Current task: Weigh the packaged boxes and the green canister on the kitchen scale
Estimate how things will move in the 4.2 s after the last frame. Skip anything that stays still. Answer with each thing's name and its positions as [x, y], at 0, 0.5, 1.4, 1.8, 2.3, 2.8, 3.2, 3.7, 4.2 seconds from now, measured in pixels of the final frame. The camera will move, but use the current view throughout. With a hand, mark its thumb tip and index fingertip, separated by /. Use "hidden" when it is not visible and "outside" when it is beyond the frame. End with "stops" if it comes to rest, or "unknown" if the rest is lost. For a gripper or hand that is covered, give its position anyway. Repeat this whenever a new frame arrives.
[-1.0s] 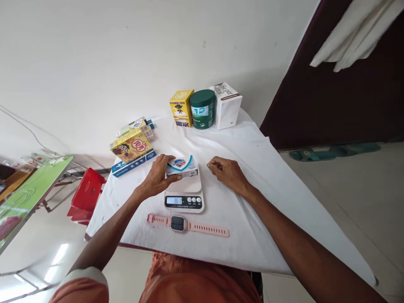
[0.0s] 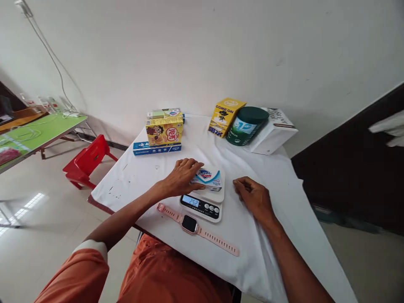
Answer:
white and blue soap box: [208, 178] [203, 145] [174, 109] stops
yellow COME ON box: [226, 117] [226, 117] [226, 117] [226, 117] [226, 117] [227, 112] [229, 108] [226, 157] [233, 161]
left hand: [207, 188]/[208, 168] [201, 153]/[199, 137] [176, 112]/[171, 107] [181, 100]/[175, 91] [232, 118]/[249, 89] [222, 116]/[235, 97] [228, 117]/[239, 85] [225, 170]/[240, 134] [227, 181]/[247, 135]
right hand: [234, 180]/[235, 187] [238, 178]/[238, 187] [239, 176]/[239, 187] [241, 175]/[239, 184] [244, 176]/[242, 184] [245, 175]/[244, 184] [243, 176]/[241, 184] stops

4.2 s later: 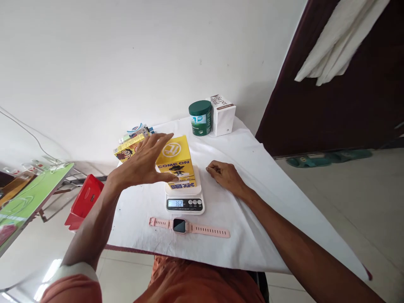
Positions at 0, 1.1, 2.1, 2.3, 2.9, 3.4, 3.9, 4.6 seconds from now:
yellow COME ON box: [176, 162] hidden [129, 171] stops
green canister: [201, 118] [201, 118] [201, 118] [201, 118] [202, 124] [194, 135] [189, 164] [160, 136]
right hand: [207, 168]/[210, 173] [206, 171]/[209, 176] [202, 169]/[209, 168] [196, 135]/[209, 119] [188, 125]/[202, 108] [175, 144]/[181, 117] [165, 178]/[162, 144] [193, 152]/[196, 147]

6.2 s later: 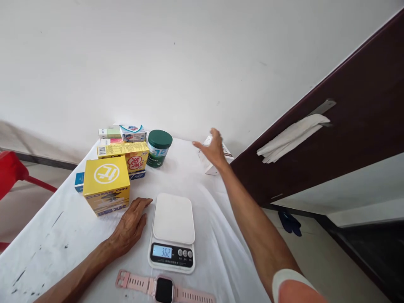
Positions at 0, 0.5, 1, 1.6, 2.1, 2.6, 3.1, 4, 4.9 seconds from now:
white Super Meal box: [215, 157] [212, 156] [212, 192] [185, 208] [185, 208] [185, 208] [185, 213] [172, 173] [179, 162]
left hand: [143, 214]/[153, 202] [143, 213]/[153, 201] [139, 218]/[150, 207] [137, 220]/[149, 210] [137, 219]/[149, 212] [136, 219]/[148, 212] [137, 220]/[147, 214] [137, 221]/[150, 211] [143, 214]/[142, 192]
right hand: [190, 144]/[209, 128] [212, 153]/[219, 152] [218, 200]/[216, 178] [206, 202]/[202, 175] [220, 208]/[211, 207] [220, 209]/[211, 209] [202, 238]/[203, 183] [183, 180]/[186, 165] [204, 204]/[203, 201]

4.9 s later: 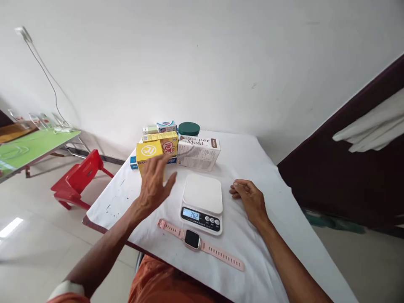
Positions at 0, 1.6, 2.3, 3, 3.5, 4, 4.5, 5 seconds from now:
yellow COME ON box: [149, 155] [209, 174] [209, 175] [209, 175] [230, 155] [249, 130] [243, 131] [243, 131]
left hand: [173, 173]/[171, 156] [217, 185]/[213, 148] [157, 175]/[156, 169] [201, 185]/[195, 143] [234, 160]/[233, 131] [248, 133]/[245, 115] [244, 140]/[240, 118] [207, 154]/[210, 139]
right hand: [233, 183]/[234, 183] [237, 183]/[237, 185] [236, 184]/[235, 186] [238, 188]/[237, 189] stops

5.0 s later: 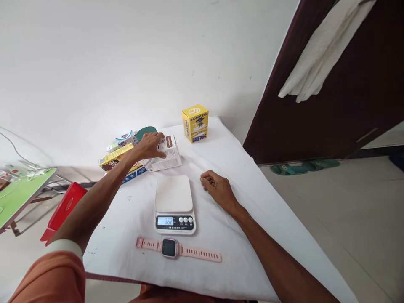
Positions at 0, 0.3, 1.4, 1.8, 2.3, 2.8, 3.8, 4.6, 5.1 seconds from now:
white Super Meal box: [163, 153] [161, 144] [163, 181] [163, 181] [163, 181] [167, 181] [204, 133] [201, 135] [201, 135]
left hand: [165, 157]/[165, 142] [161, 151]/[159, 129] [124, 184]/[127, 178] [133, 197]/[135, 192] [130, 196]/[132, 189] [158, 189]/[160, 162] [201, 137]/[198, 121] [125, 164]/[116, 150] [118, 166]/[110, 160]

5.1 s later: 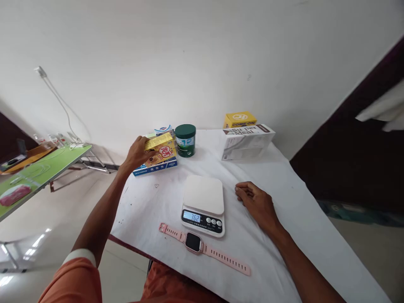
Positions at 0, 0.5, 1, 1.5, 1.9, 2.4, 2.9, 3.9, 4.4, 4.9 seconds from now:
green canister: [186, 140] [186, 140] [186, 140] [186, 140] [186, 140] [186, 140] [186, 140] [186, 140] [188, 138] [207, 149]
yellow cartoon snack box: [160, 149] [207, 181] [207, 182] [207, 182] [208, 183] [207, 183] [214, 110] [219, 131] stops
left hand: [156, 151]/[150, 144] [202, 183]/[197, 170] [198, 185]/[197, 162] [198, 185]/[198, 163] [205, 186]/[205, 168] [201, 181]/[201, 171] [215, 105]/[207, 98] [219, 121]/[212, 115] [193, 141]/[185, 127] [207, 154]/[202, 125]

